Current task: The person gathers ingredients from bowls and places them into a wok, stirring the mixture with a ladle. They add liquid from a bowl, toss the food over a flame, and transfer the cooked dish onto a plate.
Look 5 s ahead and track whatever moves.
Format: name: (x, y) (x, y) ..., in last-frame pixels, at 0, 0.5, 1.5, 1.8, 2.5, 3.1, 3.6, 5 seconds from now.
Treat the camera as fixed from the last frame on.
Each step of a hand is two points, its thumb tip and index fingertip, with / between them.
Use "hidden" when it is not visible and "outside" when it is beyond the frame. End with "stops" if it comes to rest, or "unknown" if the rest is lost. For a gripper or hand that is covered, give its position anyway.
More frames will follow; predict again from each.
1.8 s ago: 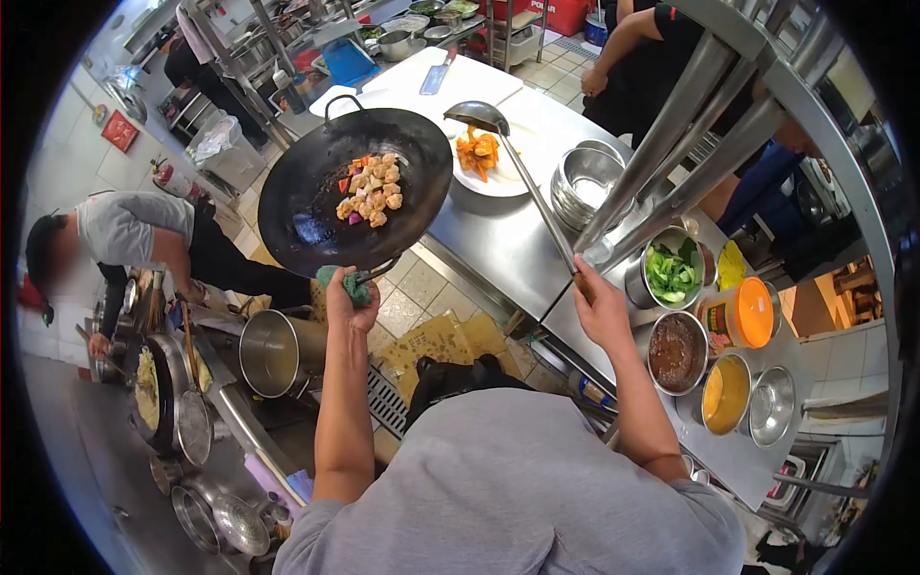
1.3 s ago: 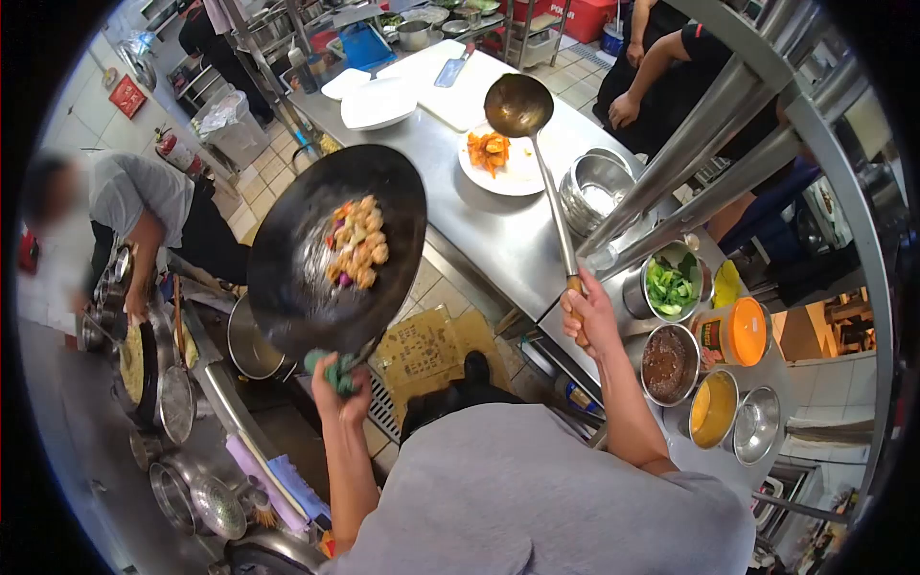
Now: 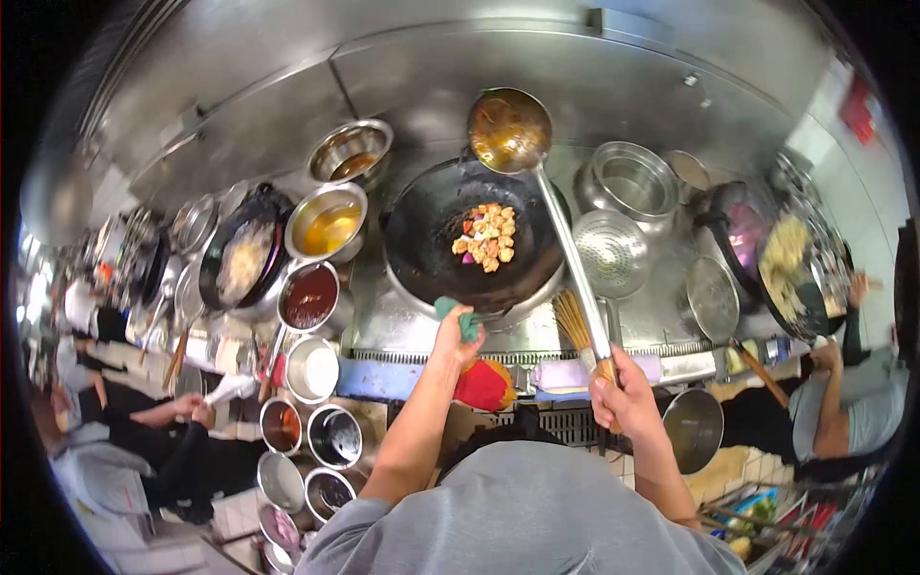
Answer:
long steel ladle with wooden grip: (558, 223) (360, 226) (487, 252) (485, 270) (326, 347) (318, 342) (466, 285) (498, 265)
green cloth: (460, 318) (457, 410) (429, 458) (443, 476) (425, 501) (424, 492) (428, 440) (470, 306)
left hand: (470, 303)/(466, 307) (454, 403)/(460, 401) (432, 470)/(432, 467) (430, 496)/(430, 495) (428, 506)/(427, 507) (429, 495)/(426, 496) (430, 444)/(418, 425) (471, 293)/(473, 295)
right hand: (597, 378)/(593, 348) (407, 271)/(407, 269) (527, 307)/(522, 298) (528, 361)/(531, 335) (372, 402)/(374, 372) (376, 362)/(357, 365) (494, 350)/(496, 343) (561, 339)/(550, 304)

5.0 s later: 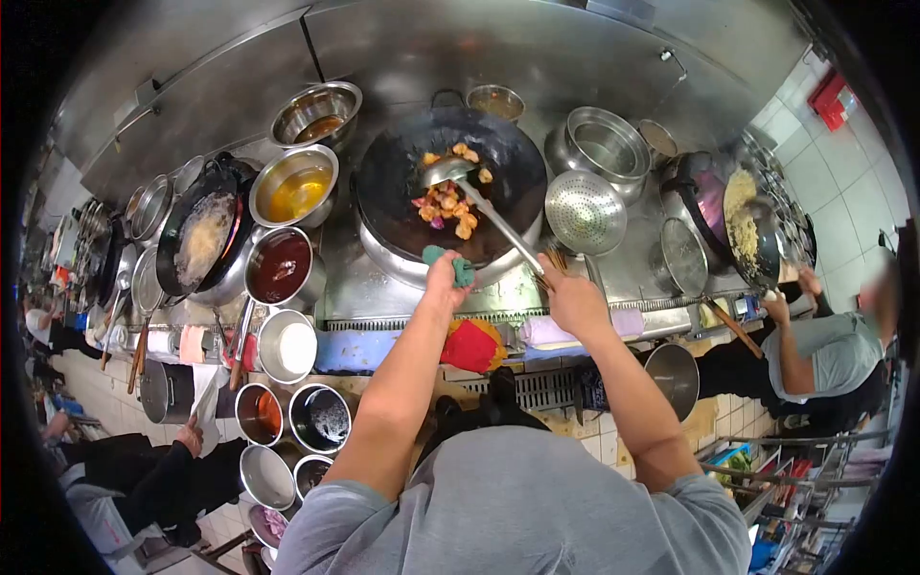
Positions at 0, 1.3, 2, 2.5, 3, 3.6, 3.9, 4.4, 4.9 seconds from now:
long steel ladle with wooden grip: (492, 216) (528, 197) (557, 124) (529, 126) (539, 108) (654, 165) (643, 152) (643, 113) (640, 151)
green cloth: (451, 264) (478, 335) stops
left hand: (457, 248)/(458, 251) (492, 346)/(472, 309) (539, 378)/(523, 371) (472, 489)/(475, 495) (459, 450)/(459, 450) (445, 421)/(442, 420) (444, 415)/(442, 414) (449, 438)/(448, 438) (436, 422)/(438, 422)
right hand: (560, 290)/(546, 254) (578, 290)/(573, 267) (610, 183)/(611, 171) (569, 154)/(567, 149) (567, 131)/(571, 135) (655, 203)/(656, 196) (656, 148)/(661, 153) (648, 144)/(648, 145) (654, 134)/(658, 139)

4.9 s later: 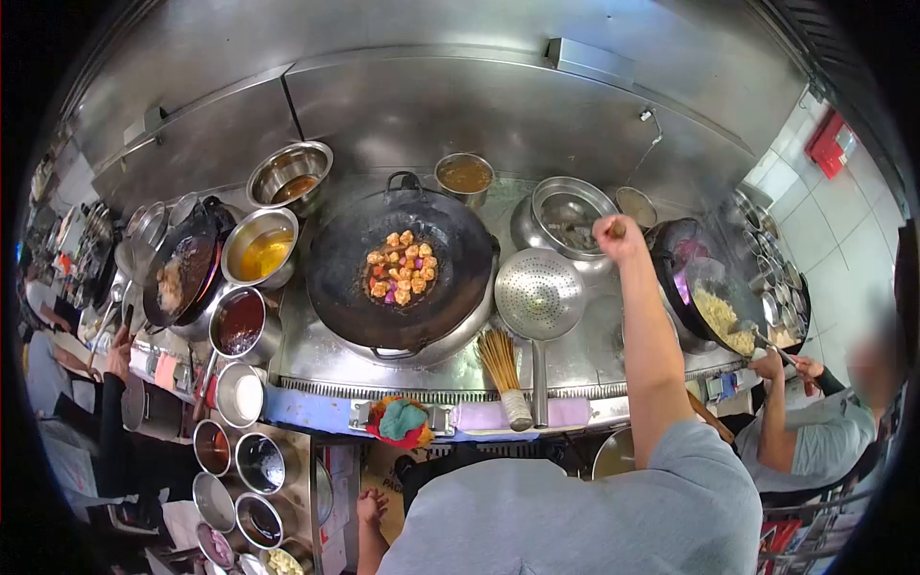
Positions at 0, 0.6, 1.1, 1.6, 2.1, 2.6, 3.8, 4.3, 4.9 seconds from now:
long steel ladle with wooden grip: (592, 231) (602, 185) (529, 320) (287, 426) (270, 432) (264, 438) (389, 335) (431, 327) (427, 321)
green cloth: (402, 418) (402, 418) (402, 418) (402, 418) (402, 418) (402, 418) (402, 418) (409, 415) (353, 508)
left hand: (373, 484)/(376, 484) (382, 506)/(385, 504) (323, 438)/(323, 435) (250, 423)/(227, 425) (253, 420)/(230, 423) (252, 419)/(229, 423) (281, 403)/(275, 395) (411, 432)/(401, 396) (361, 501)/(366, 499)
right hand: (610, 211)/(614, 216) (611, 229)/(602, 227) (545, 397)/(540, 385) (367, 502)/(357, 475) (336, 475)/(325, 446) (330, 481)/(320, 451) (425, 417)/(430, 387) (477, 399)/(477, 364) (464, 380)/(465, 350)

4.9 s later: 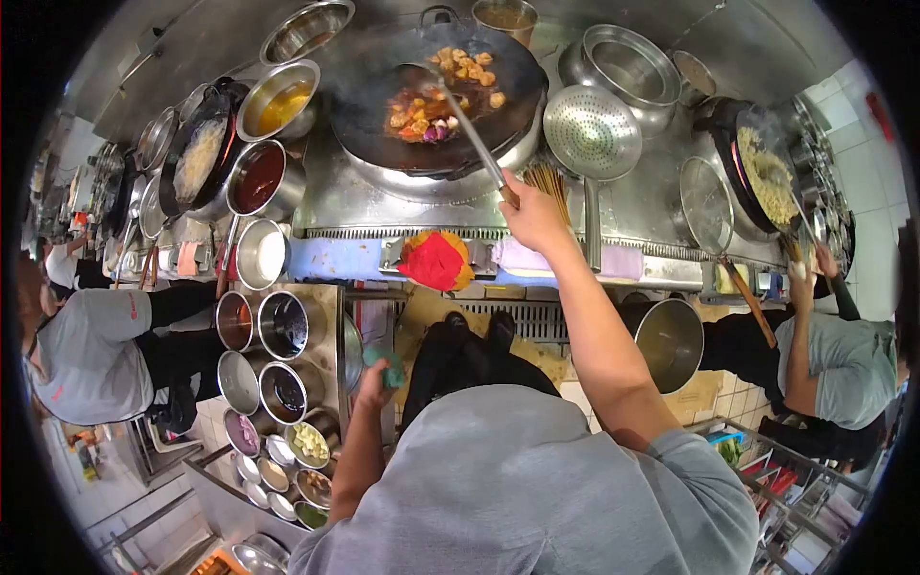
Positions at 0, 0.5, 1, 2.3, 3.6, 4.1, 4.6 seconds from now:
long steel ladle with wooden grip: (470, 132) (466, 147) (486, 107) (452, 113) (508, 115) (479, 165) (480, 179)
green cloth: (382, 367) (369, 334) (359, 321) (374, 330) (364, 329) (356, 323) (361, 259)
left hand: (391, 358)/(396, 355) (369, 317)/(381, 321) (364, 317)/(374, 312) (380, 322)/(382, 321) (369, 322)/(373, 321) (359, 316)/(366, 315) (353, 236)/(378, 245)
right hand: (514, 199)/(514, 168) (525, 221)/(522, 187) (529, 189)/(536, 155) (490, 192)/(494, 163) (517, 151)/(528, 120) (565, 223)/(540, 188) (518, 224)/(513, 185)

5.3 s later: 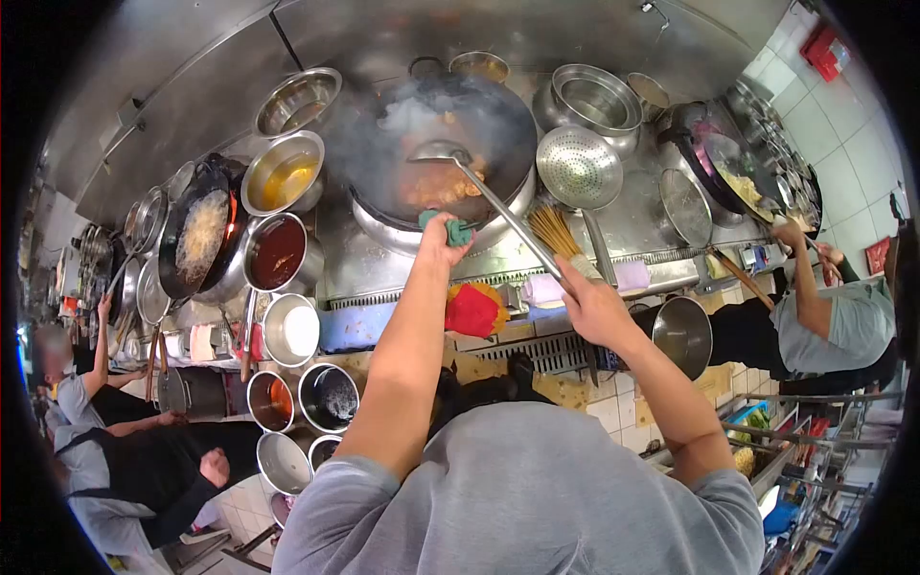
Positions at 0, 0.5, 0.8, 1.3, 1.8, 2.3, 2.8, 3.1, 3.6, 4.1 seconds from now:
black two-handled wok: (440, 154) (440, 178) (442, 194) (440, 175) (440, 183) (443, 193) (434, 156) (439, 161) (442, 155) (446, 198)
long steel ladle with wooden grip: (500, 210) (511, 209) (502, 184) (502, 201) (536, 244) (496, 177) (530, 198) (469, 199) (476, 201) (542, 257)
green cloth: (447, 226) (456, 248) (465, 291) (460, 253) (456, 266) (462, 296) (457, 247) (446, 305) (449, 233) (464, 280)
left hand: (453, 211)/(455, 214) (461, 225)/(467, 232) (471, 269)/(474, 271) (465, 232)/(474, 240) (460, 246)/(465, 247) (469, 273)/(474, 277) (458, 227)/(464, 235) (453, 294)/(462, 289) (435, 198)/(456, 216) (464, 247)/(471, 253)
right hand: (570, 293)/(562, 255) (602, 261)/(581, 230) (587, 245)/(573, 211) (595, 251)/(573, 221) (648, 301)/(626, 263) (574, 244)/(559, 214) (602, 266)/(591, 235) (538, 253)/(531, 223) (540, 260)/(533, 233) (675, 329)/(653, 288)

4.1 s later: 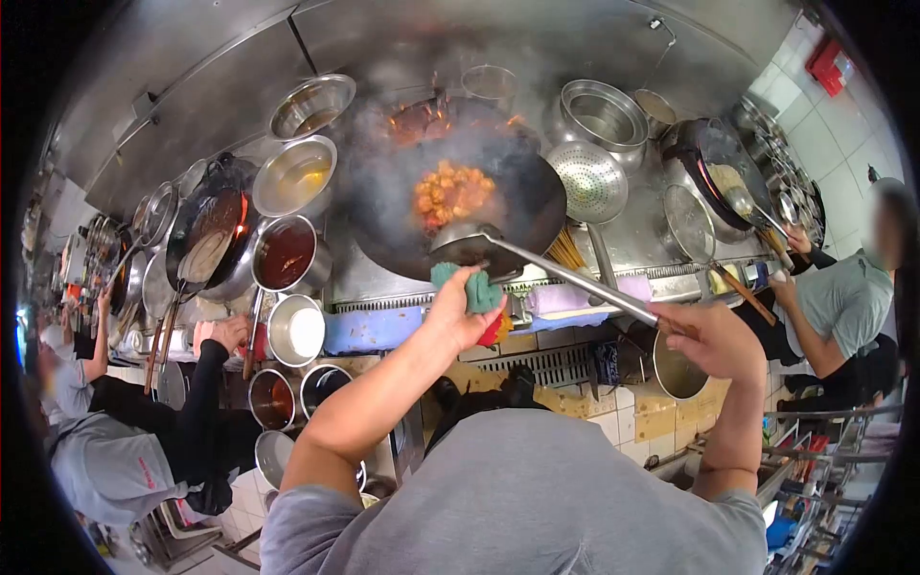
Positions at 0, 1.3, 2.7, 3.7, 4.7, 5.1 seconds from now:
black two-handled wok: (456, 206) (460, 189) (457, 160) (460, 195) (449, 178) (448, 182)
long steel ladle with wooden grip: (546, 264) (519, 195) (487, 208) (568, 267) (503, 205) (523, 241)
green cloth: (470, 286) (473, 285) (475, 322) (474, 288) (470, 265) (471, 264)
left hand: (471, 255)/(478, 261) (480, 267)/(482, 270) (483, 313)/(491, 310) (479, 261)/(483, 264) (476, 250)/(479, 254) (476, 242)/(482, 246)
right hand: (674, 337)/(653, 296) (606, 263)/(590, 230) (554, 263)/(545, 233) (682, 339)/(664, 302) (583, 257)/(565, 233) (645, 306)/(626, 272)

